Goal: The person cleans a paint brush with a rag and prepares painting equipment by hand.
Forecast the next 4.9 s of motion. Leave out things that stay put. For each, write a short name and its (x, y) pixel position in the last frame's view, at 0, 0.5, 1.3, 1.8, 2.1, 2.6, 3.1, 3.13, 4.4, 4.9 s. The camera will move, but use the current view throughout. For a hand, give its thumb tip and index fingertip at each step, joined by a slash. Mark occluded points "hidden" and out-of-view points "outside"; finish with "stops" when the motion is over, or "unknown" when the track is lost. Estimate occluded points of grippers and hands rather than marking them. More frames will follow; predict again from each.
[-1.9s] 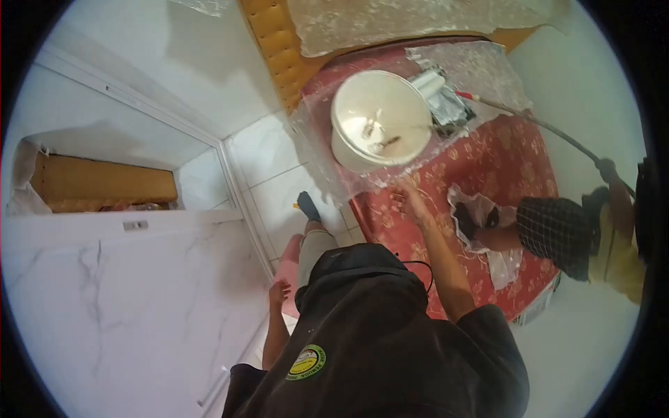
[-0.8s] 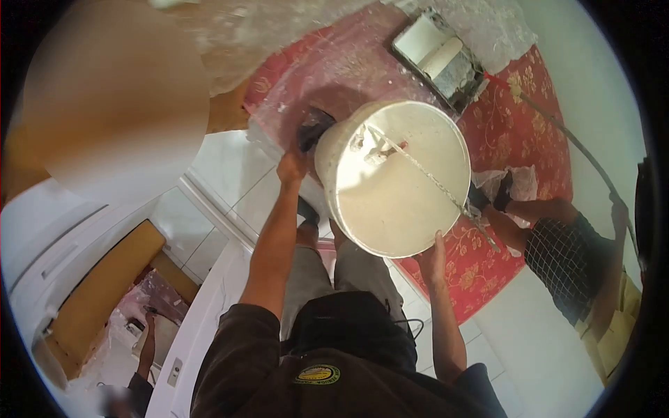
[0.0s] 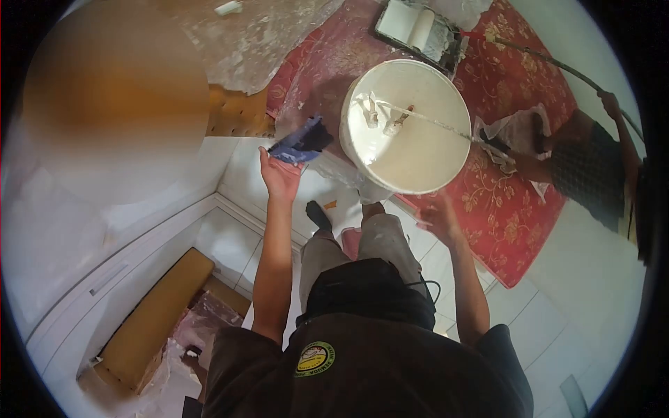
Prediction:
dark blue-black rag with red patch: (302, 142) (334, 258) (437, 296) (434, 253) (393, 214) (423, 230) (430, 231) (425, 242) (455, 280) (455, 261)
left hand: (271, 144)/(285, 134) (323, 265)/(324, 238) (444, 287)/(451, 278) (434, 242)/(427, 221) (410, 229)/(399, 203) (443, 271)/(434, 246) (432, 242)/(422, 220) (424, 241)/(419, 222) (475, 310)/(444, 246) (442, 302)/(440, 254)
right hand: (448, 190)/(426, 193) (357, 267)/(355, 254) (460, 303)/(440, 287) (427, 320)/(421, 291) (412, 253)/(388, 230) (436, 256)/(419, 234) (458, 277)/(448, 264) (465, 281)/(453, 271) (482, 296)/(439, 264) (492, 260)/(473, 204)

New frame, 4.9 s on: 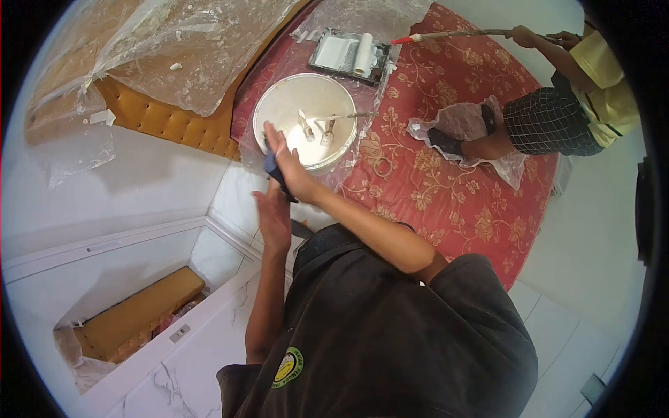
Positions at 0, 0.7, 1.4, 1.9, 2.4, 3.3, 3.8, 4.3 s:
dark blue-black rag with red patch: (276, 171) (243, 198) (337, 152) (291, 176) (259, 186) (258, 197) (274, 191) (294, 169)
left hand: (260, 199)/(273, 174) (221, 184)/(237, 184) (297, 210)/(287, 173) (303, 183)/(291, 155) (287, 193)/(276, 171) (279, 191)/(272, 174) (280, 184)/(279, 185) (285, 177)/(282, 169)
right hand: (275, 148)/(270, 123) (288, 163)/(270, 160) (352, 103)/(321, 102) (265, 206)/(253, 176) (260, 184)/(254, 177) (266, 199)/(261, 192) (278, 206)/(268, 193) (282, 188)/(279, 170)

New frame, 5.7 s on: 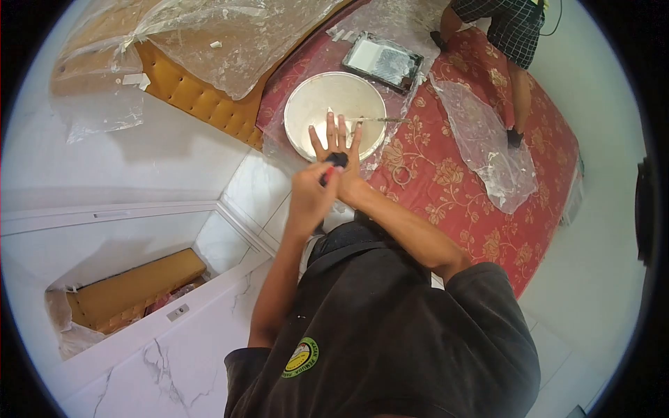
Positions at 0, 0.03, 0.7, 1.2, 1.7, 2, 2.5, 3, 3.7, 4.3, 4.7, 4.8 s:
dark blue-black rag with red patch: (334, 165) (338, 168) (326, 196) (336, 198) (303, 156) (321, 179) (279, 185) (344, 176) (330, 188) (317, 203) (326, 202) (323, 197)
left hand: (338, 168)/(334, 166) (344, 172)/(340, 169) (320, 191)/(318, 189) (335, 199)/(329, 200) (301, 155)/(296, 148) (316, 184)/(320, 173) (274, 178)/(279, 168) (344, 194)/(342, 175) (330, 186)/(334, 183) (321, 200)/(319, 191) (332, 198)/(330, 188) (330, 194)/(328, 188)
right hand: (313, 161)/(315, 129) (315, 159)/(318, 128) (315, 178)/(312, 146) (319, 174)/(306, 149) (313, 191)/(310, 184) (318, 198)/(315, 191) (360, 183)/(361, 179) (374, 146)/(380, 159) (358, 163)/(363, 178) (373, 160)/(368, 178) (366, 173)/(366, 188) (365, 175)/(366, 190)

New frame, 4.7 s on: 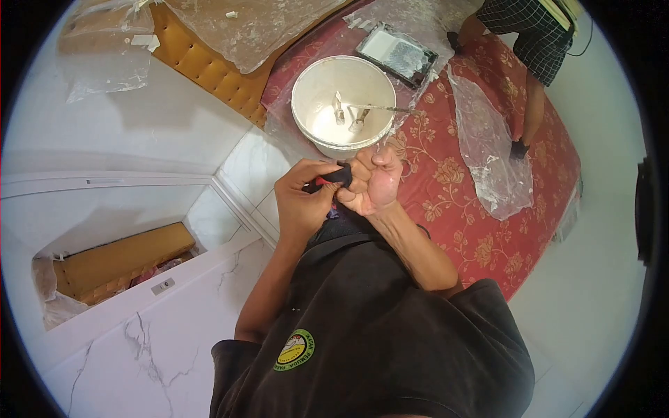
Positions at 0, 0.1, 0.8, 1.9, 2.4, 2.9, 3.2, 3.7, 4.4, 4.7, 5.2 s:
dark blue-black rag with red patch: (331, 181) (329, 176) (340, 176) (298, 146) (329, 202) (330, 158) (315, 164) (362, 178) (358, 168) (367, 178) (384, 195)
left hand: (339, 177)/(337, 167) (336, 173)/(335, 167) (342, 166)/(342, 169) (299, 145)/(297, 134) (327, 184)/(329, 180) (332, 165)/(336, 151) (319, 153)/(320, 146) (362, 174)/(362, 167) (360, 174)/(361, 164) (365, 180)/(367, 164) (383, 203)/(390, 190)
right hand: (377, 155)/(374, 171) (376, 157)/(375, 173) (364, 158)/(371, 175) (305, 209)/(302, 171) (328, 175)/(322, 138) (326, 186)/(318, 157) (335, 172)/(326, 149) (340, 155)/(327, 136) (331, 147)/(334, 135) (346, 149)/(350, 133) (340, 149)/(334, 123)

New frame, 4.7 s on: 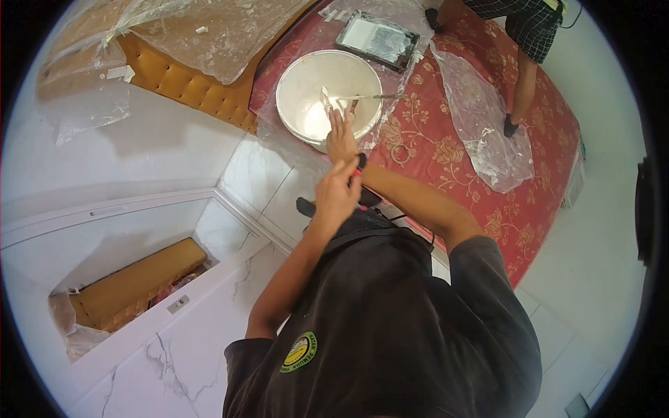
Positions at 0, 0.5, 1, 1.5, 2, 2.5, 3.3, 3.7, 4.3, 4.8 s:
dark blue-black rag with red patch: (360, 172) (378, 187) (358, 177) (260, 175) (205, 177) (190, 185) (176, 174) (189, 160) (168, 174) (157, 152)
left hand: (357, 174)/(357, 157) (378, 195)/(383, 181) (356, 182)/(355, 167) (252, 182)/(254, 172) (207, 178)/(205, 172) (181, 205)/(185, 198) (165, 172)/(174, 171) (183, 166)/(191, 168) (161, 177)/(165, 180) (145, 153)/(149, 152)
right hand: (336, 144)/(338, 127) (330, 146)/(321, 120) (318, 136)/(315, 110) (283, 114)/(264, 119) (220, 185)/(214, 177) (198, 176)/(186, 147) (191, 181)/(180, 166) (198, 185)/(194, 184) (179, 201)/(177, 192) (165, 179)/(164, 164)

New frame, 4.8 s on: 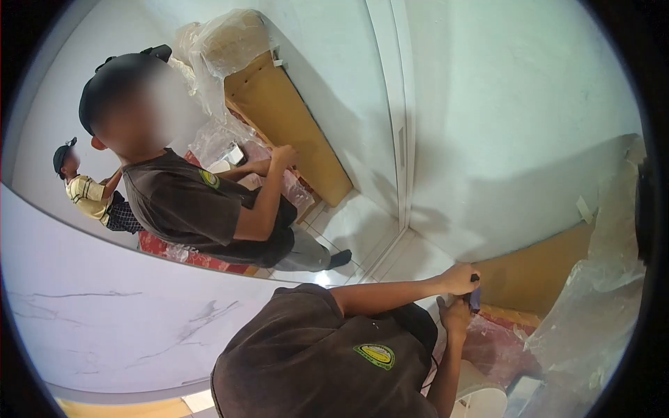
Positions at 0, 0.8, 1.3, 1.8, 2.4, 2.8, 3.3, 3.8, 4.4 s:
dark blue-black rag with red patch: (474, 296) (491, 342) (505, 334) (496, 360) (486, 358) (489, 361) (465, 373) (470, 360) (450, 355)
left hand: (479, 283)/(477, 278) (490, 340)/(493, 336) (507, 337)/(511, 321) (505, 365)/(509, 357) (489, 365)/(488, 357) (494, 373)/(491, 365) (475, 385)/(475, 381) (477, 359)/(481, 348) (457, 332)/(462, 346)
right hand: (441, 301)/(458, 291) (435, 342)/(446, 326) (481, 330)/(495, 322) (485, 338)/(499, 335) (461, 350)/(472, 343) (461, 365)/(482, 358) (469, 353)/(487, 347) (438, 357)/(458, 350) (451, 370)/(465, 356)

